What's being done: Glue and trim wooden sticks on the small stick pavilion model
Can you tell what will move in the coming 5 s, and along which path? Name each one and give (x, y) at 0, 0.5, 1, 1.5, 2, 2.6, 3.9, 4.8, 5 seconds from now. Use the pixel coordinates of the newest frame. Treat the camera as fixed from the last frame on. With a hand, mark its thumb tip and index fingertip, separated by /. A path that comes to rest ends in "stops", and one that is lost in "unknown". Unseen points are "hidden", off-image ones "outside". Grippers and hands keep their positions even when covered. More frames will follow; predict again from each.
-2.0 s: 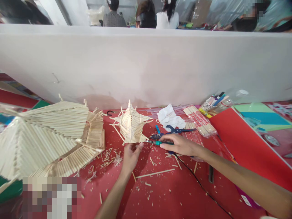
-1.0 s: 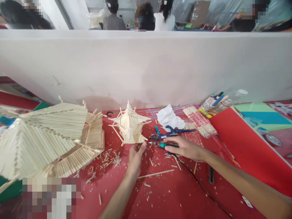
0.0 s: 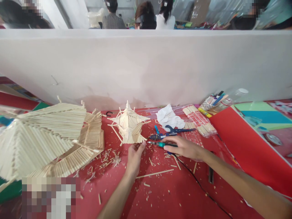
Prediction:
teal-handled cutting pliers: (161, 144) (161, 145) (164, 147) (164, 150) (168, 154) (163, 160) (157, 151) (156, 145) (156, 144)
left hand: (145, 141)/(144, 145) (145, 141)/(143, 149) (145, 141)/(144, 150) (145, 144)/(144, 148) (145, 141)/(143, 149) (145, 142)/(144, 148) (136, 149)/(138, 150) (137, 142)/(139, 150) (138, 142)/(139, 150)
right hand: (163, 148)/(159, 146) (163, 148)/(159, 146) (165, 151)/(160, 148) (166, 154)/(162, 150) (171, 158)/(166, 153) (164, 164)/(161, 159) (159, 158)/(156, 154) (157, 151)/(155, 147) (157, 149)/(155, 146)

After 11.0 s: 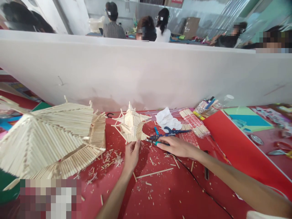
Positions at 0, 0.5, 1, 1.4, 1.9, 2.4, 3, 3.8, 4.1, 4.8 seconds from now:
teal-handled cutting pliers: (157, 142) (157, 144) (157, 149) (155, 150) (157, 157) (159, 146) (157, 146) (157, 142) stops
left hand: (140, 139)/(143, 146) (140, 139)/(143, 146) (140, 140)/(145, 147) (154, 150)/(154, 150) (155, 158)/(156, 154) (141, 140)/(144, 144) stops
right hand: (157, 145)/(158, 147) (156, 145)/(157, 149) (158, 153)/(155, 148) (155, 157)/(155, 146) (161, 163)/(156, 164) (160, 151)/(160, 151) (158, 151)/(160, 152) (158, 148)/(162, 149) (158, 148)/(161, 149) (157, 146)/(160, 148)

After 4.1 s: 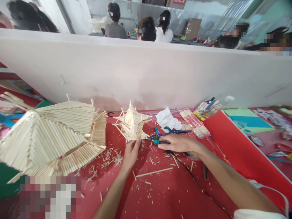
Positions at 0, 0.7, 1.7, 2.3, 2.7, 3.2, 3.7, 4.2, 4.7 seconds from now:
right hand: (158, 147)/(161, 149) (157, 145)/(160, 147) stops

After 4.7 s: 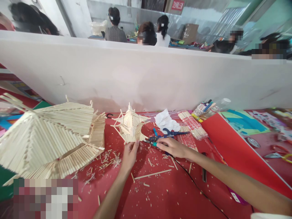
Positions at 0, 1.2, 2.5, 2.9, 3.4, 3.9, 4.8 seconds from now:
right hand: (156, 144)/(158, 149) (155, 143)/(159, 148) (154, 144)/(157, 145) (154, 144)/(157, 147) (154, 148)/(152, 145) (152, 148)/(153, 148) (152, 147)/(153, 148)

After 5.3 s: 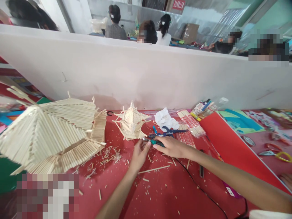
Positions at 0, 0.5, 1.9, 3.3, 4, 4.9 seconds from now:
left hand: (151, 142)/(151, 144) (152, 142)/(151, 143) (152, 141)/(151, 144) (171, 152)/(161, 140) (168, 150)/(160, 140) (134, 135)/(134, 137)
right hand: (154, 146)/(154, 145) (154, 145)/(153, 146) (152, 144)/(155, 148) (151, 146)/(158, 151) (149, 142)/(157, 150) (154, 149)/(152, 144)

